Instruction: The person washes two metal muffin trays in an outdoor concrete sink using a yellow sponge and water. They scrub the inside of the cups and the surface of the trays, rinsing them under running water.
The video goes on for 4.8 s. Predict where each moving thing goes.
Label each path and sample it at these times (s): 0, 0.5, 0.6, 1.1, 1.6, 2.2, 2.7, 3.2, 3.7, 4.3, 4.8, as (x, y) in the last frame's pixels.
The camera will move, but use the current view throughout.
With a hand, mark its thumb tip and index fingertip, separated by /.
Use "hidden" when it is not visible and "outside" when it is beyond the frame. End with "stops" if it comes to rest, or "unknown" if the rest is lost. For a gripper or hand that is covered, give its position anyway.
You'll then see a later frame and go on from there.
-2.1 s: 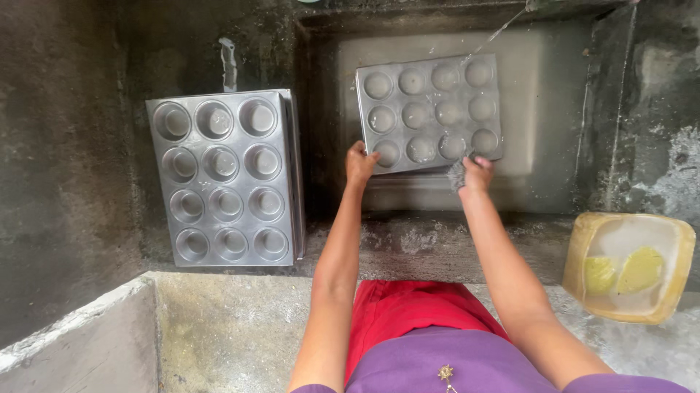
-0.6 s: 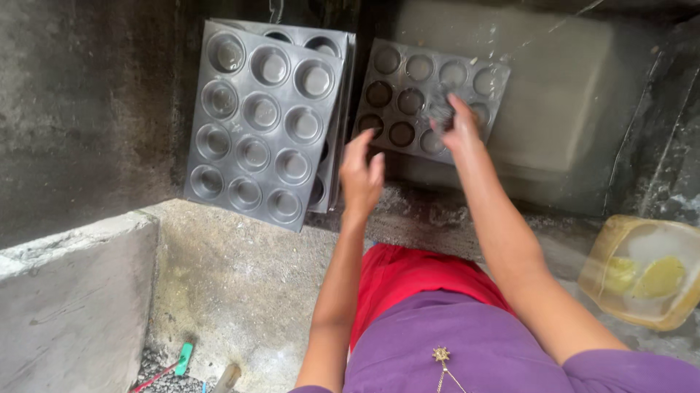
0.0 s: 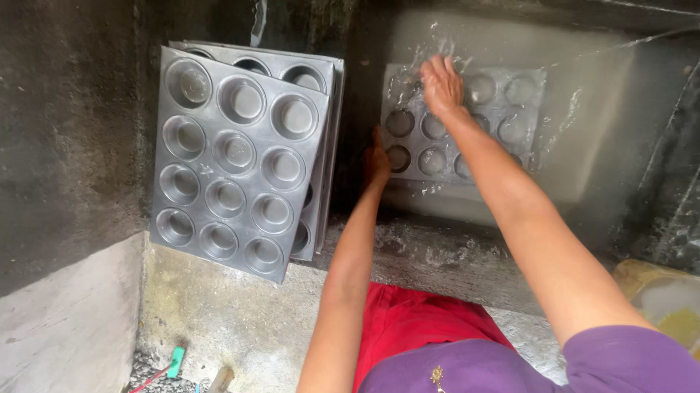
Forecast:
metal muffin tray: (462, 124) (457, 129) (456, 128) (448, 118) (462, 105) (486, 133) (276, 162) (242, 160) (217, 187) (279, 154) (284, 170)
stack of metal muffin trays: (256, 153) (256, 153) (256, 153) (256, 153) (256, 153) (256, 153) (256, 153) (256, 153) (256, 153) (301, 143) (310, 142)
gray steel wool scrubber: (441, 57) (401, 101) (449, 82) (501, 102) (433, 141) (632, 88) (476, 128) (375, 121) hidden hidden hidden
left hand: (386, 157)/(372, 131) (388, 161)/(374, 130) (385, 156)/(374, 138) (379, 154)/(379, 140) (400, 139)/(401, 114) (412, 203)/(431, 177) (279, 244)/(228, 223) (261, 245)/(231, 231) (222, 256)/(198, 256) (222, 178)/(181, 159) (240, 192)/(223, 170)
right hand: (421, 92)/(420, 91) (405, 94)/(400, 89) (436, 91)/(440, 91) (497, 110)/(498, 103) (428, 148)/(430, 141) (685, 63)/outside (499, 94)/(498, 93) (379, 117)/(390, 90) (270, 154)/(275, 112) (322, 121)/(362, 83) (320, 178)/(316, 166)

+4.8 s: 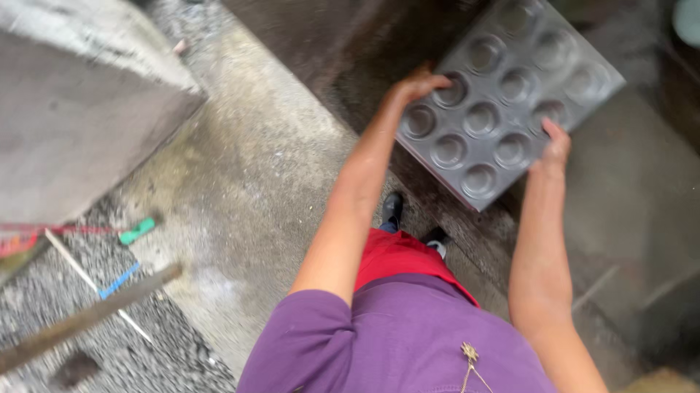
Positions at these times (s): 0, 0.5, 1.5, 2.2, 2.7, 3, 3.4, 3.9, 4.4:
metal muffin tray: (501, 100) (517, 157) (489, 144) hidden hidden hidden hidden hidden hidden
stack of metal muffin trays: (497, 109) (503, 158) (481, 151) hidden hidden hidden hidden hidden hidden
left hand: (448, 85)/(429, 64) (469, 158)/(446, 114) (423, 163)/(406, 135) (228, 336)/(198, 333) outside outside outside outside outside
right hand: (544, 122)/(541, 115) (543, 196)/(523, 168) (519, 181)/(501, 160) (234, 331)/(210, 331) outside outside outside outside outside

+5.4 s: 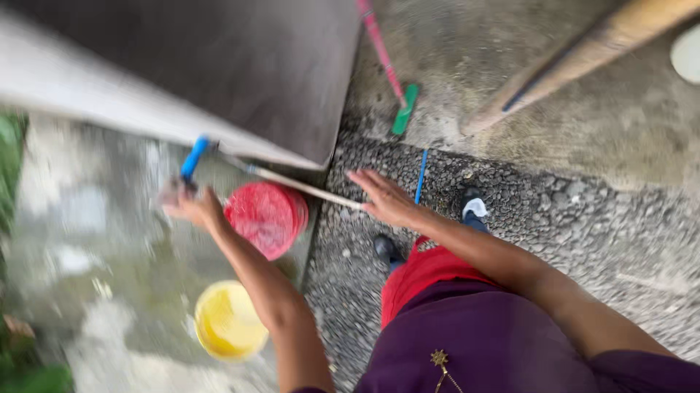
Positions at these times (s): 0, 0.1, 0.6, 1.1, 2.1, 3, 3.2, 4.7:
left hand: (212, 186)/(182, 183) (240, 189)/(221, 187) (545, 194)/(558, 173) (539, 146)/(546, 127) outside outside outside outside
right hand: (362, 208)/(349, 174) (371, 197)/(360, 158) (491, 175)/(497, 151) (613, 129)/(641, 92) outside outside outside outside

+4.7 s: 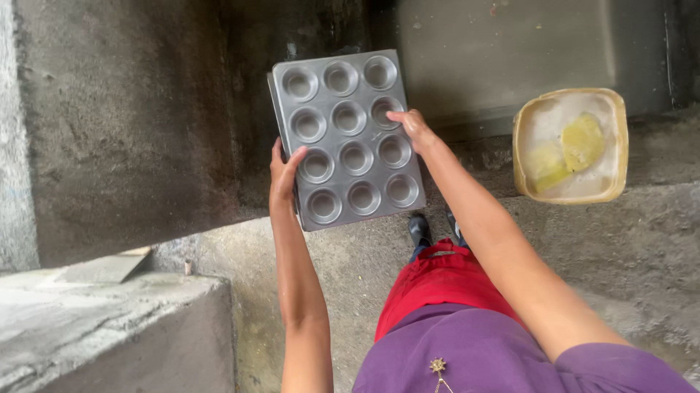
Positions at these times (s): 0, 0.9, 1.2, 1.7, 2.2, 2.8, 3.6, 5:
metal muffin tray: (351, 139) (359, 111) (362, 143) (357, 149) (357, 147) (345, 151) (355, 136) (347, 145)
stack of metal muffin trays: (348, 141) (332, 116) (356, 144) (359, 151) (360, 148) (350, 152) (357, 138) (349, 146)
yellow sponge: (547, 165) (547, 165) (547, 165) (547, 165) (538, 145) (409, 115) (429, 184) (308, 208)
left hand: (305, 147)/(280, 135) (343, 130)/(286, 105) (314, 156)/(288, 139) (313, 148)/(302, 145) (309, 141)/(299, 147) (300, 145)/(291, 150) (382, 154)/(372, 131) (388, 169)/(381, 150)
right hand: (389, 112)/(386, 114) (391, 115)/(378, 117) (406, 124)/(403, 125) (436, 129)/(446, 107) (533, 161)/(532, 137) (427, 114)/(418, 106) (432, 198)/(434, 180) (310, 198)/(313, 187)

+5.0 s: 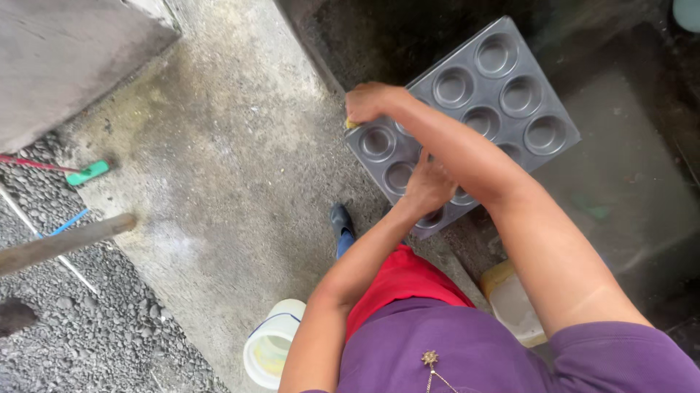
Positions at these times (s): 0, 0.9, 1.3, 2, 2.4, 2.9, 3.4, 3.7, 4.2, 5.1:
metal muffin tray: (465, 127) (500, 122) (500, 122) (475, 107) (477, 135) (498, 146) (527, 175) (527, 175) (527, 175) (522, 158)
stack of metal muffin trays: (465, 130) (495, 128) (495, 128) (473, 110) (474, 138) (494, 147) (522, 175) (522, 175) (522, 175) (517, 159)
yellow sponge: (352, 120) hidden hidden (516, 142) (515, 164) (550, 192) (631, 246) (569, 275) (551, 263) (628, 242)
left hand: (456, 177)/(469, 158) (405, 204)/(408, 195) (388, 167)/(391, 159) (446, 185)/(400, 160) (418, 205)/(400, 167) (427, 199)/(413, 159) (607, 218)/(618, 232) (548, 238)/(584, 212) (524, 210)/(566, 208) (513, 197)/(532, 173)
right hand: (365, 116)/(374, 108) (417, 167)/(418, 162) (446, 184)/(449, 181) (502, 144)/(509, 129) (501, 165)/(504, 157) (531, 189)/(541, 180) (630, 251)/(620, 239) (569, 266)/(583, 267) (560, 267)/(555, 259) (613, 237)/(625, 223)

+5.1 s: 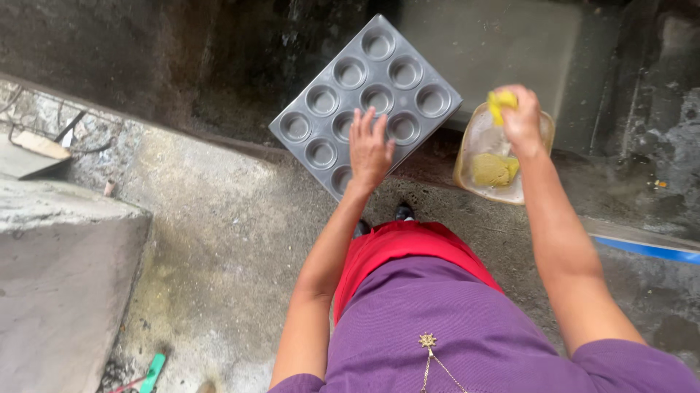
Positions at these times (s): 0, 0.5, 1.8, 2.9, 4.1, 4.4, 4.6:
yellow sponge: (501, 104) (397, 69) (369, 101) (348, 184) (339, 177) (402, 118) (405, 128)
left hand: (395, 141)/(386, 115) (370, 151)/(352, 122) (332, 163)/(294, 159) (318, 160)/(302, 140) (309, 138)/(308, 126) (361, 139)/(355, 126) (365, 138)/(357, 129)
right hand: (498, 109)/(493, 92) (391, 81)/(397, 71) (367, 116)/(370, 105) (360, 195)/(355, 185) (355, 172)/(353, 172) (397, 146)/(406, 131) (393, 147)/(403, 134)

